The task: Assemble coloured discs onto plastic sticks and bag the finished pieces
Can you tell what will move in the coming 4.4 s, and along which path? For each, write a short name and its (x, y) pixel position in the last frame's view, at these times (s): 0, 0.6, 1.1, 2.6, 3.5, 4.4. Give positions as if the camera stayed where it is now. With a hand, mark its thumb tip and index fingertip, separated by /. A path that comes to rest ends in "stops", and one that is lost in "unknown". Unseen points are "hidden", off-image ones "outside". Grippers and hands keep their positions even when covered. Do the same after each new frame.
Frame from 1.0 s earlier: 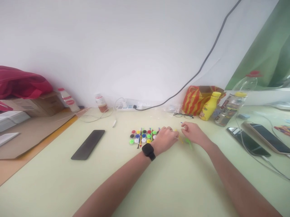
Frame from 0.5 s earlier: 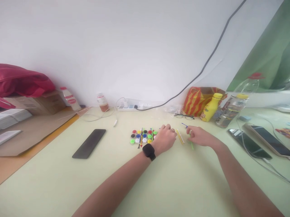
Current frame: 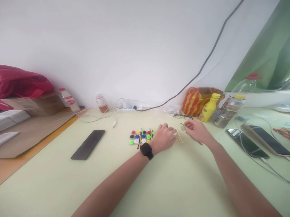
red plastic disc: hidden hidden hidden hidden (196, 132) (177, 130)
red plastic stick: hidden hidden hidden hidden (192, 129) (177, 126)
blue plastic stick: hidden hidden (185, 126) (181, 125) (185, 137) (185, 137)
blue plastic disc: hidden hidden (189, 128) (177, 129) (177, 137) (177, 137)
green plastic disc: (184, 127) (175, 133) hidden hidden hidden hidden
green plastic stick: (185, 127) (178, 124) (180, 139) (180, 139) (180, 139) hidden
left hand: (177, 138)/(176, 135) (177, 138)/(173, 137) (170, 142)/(171, 136) (180, 133)/(181, 131) (178, 141)/(179, 137) (177, 134)/(177, 133)
right hand: (185, 129)/(185, 128) (181, 129)/(177, 128) (191, 127)/(189, 126) (180, 129)/(178, 130) (194, 133)/(195, 135) (178, 130)/(177, 129)

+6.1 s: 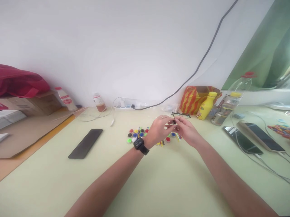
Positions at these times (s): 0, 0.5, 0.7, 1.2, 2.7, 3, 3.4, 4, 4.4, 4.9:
black plastic disc: (174, 122) (174, 128) hidden hidden (170, 141) stops
black plastic stick: (174, 119) (175, 125) (180, 121) hidden (173, 139) stops
left hand: (175, 125)/(178, 122) (176, 133)/(177, 130) (178, 138)/(175, 138) (176, 143)/(179, 140) (141, 112)/(142, 112) (130, 126)/(131, 124) (134, 129)/(136, 126) stops
right hand: (175, 119)/(173, 121) (175, 130)/(175, 128) (181, 127)/(178, 123) (177, 132)/(178, 130) (184, 128)/(177, 121) (184, 126)/(180, 122) (191, 127)/(185, 126) unknown

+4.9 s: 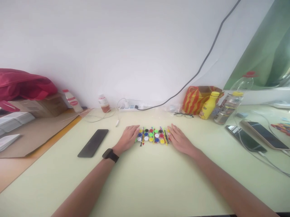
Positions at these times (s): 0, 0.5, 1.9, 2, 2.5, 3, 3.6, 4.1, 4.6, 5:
left hand: (139, 129)/(141, 127) (139, 129)/(140, 126) (180, 202)/(174, 194) (179, 198)/(175, 192) (172, 183)/(165, 182) (159, 166)/(158, 173) (159, 172)/(158, 178) (160, 180)/(157, 182) (161, 181)/(158, 181) (160, 179)/(157, 177)
right hand: (169, 134)/(167, 128) (172, 129)/(169, 123) (160, 164)/(163, 163) (157, 165)/(161, 164) (161, 157)/(162, 157) (162, 156)/(160, 155) (158, 158)/(159, 155) (161, 159)/(160, 158) (164, 161)/(158, 160) (163, 160)/(159, 157)

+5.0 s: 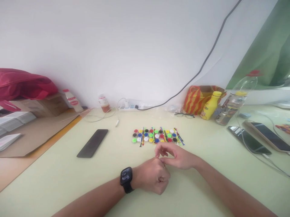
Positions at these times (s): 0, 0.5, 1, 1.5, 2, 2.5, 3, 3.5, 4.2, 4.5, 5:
black plastic disc: (175, 140) (175, 140) (175, 140) (175, 140) (175, 140) (175, 135) (159, 161) (160, 160) (160, 161) (161, 161) (161, 158)
black plastic stick: (179, 136) (179, 136) (179, 136) (179, 136) (179, 136) (179, 136) (179, 136) (179, 136) (181, 132) (183, 130) (179, 130)
left hand: (160, 180)/(156, 179) (159, 176)/(153, 174) (159, 173)/(152, 170) (162, 185)/(156, 179) (155, 168)/(153, 162) (157, 164)/(152, 163) (155, 147)/(148, 151) (161, 165)/(163, 160) (161, 166)/(162, 162) (161, 166)/(162, 162) (162, 164)/(162, 159)
right hand: (162, 162)/(158, 159) (158, 157)/(158, 155) (158, 155)/(158, 153) (163, 163)/(160, 159) (178, 138)/(179, 140) (178, 136)/(177, 137) (163, 159)/(163, 162) (184, 134)/(182, 135) (185, 135)/(186, 137) (188, 135)/(185, 132) (183, 132)/(181, 128)

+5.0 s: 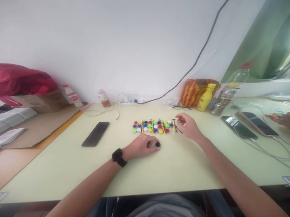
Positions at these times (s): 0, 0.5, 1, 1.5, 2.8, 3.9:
black plastic stick: (174, 119) (157, 134) (156, 141) (155, 142) (158, 142) (158, 142)
left hand: (159, 149)/(159, 145) (157, 139)/(156, 135) (156, 142)/(155, 144) (158, 145)/(161, 144) (152, 134)/(153, 131) (151, 132)/(152, 133)
right hand: (179, 122)/(177, 118) (162, 134)/(160, 133) (160, 140)/(160, 138) (161, 139)/(161, 140) (179, 121)/(184, 134) (170, 129)/(169, 131)

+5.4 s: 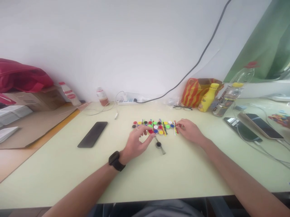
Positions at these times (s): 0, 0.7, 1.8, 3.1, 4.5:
black plastic disc: (159, 144) (159, 144) (158, 144) (183, 124) (189, 126)
black plastic stick: (159, 145) (159, 145) (156, 144) (180, 123) (190, 126)
red plastic stick: (176, 127) (175, 121) hidden hidden (159, 139)
left hand: (153, 135)/(153, 132) (143, 129)/(147, 133) (145, 129)/(150, 132) (159, 146)/(161, 143) (155, 144)/(158, 142)
right hand: (178, 127)/(177, 130) (179, 121)/(178, 123) (164, 143)/(157, 143) (182, 126)/(181, 127) (162, 142)/(159, 140)

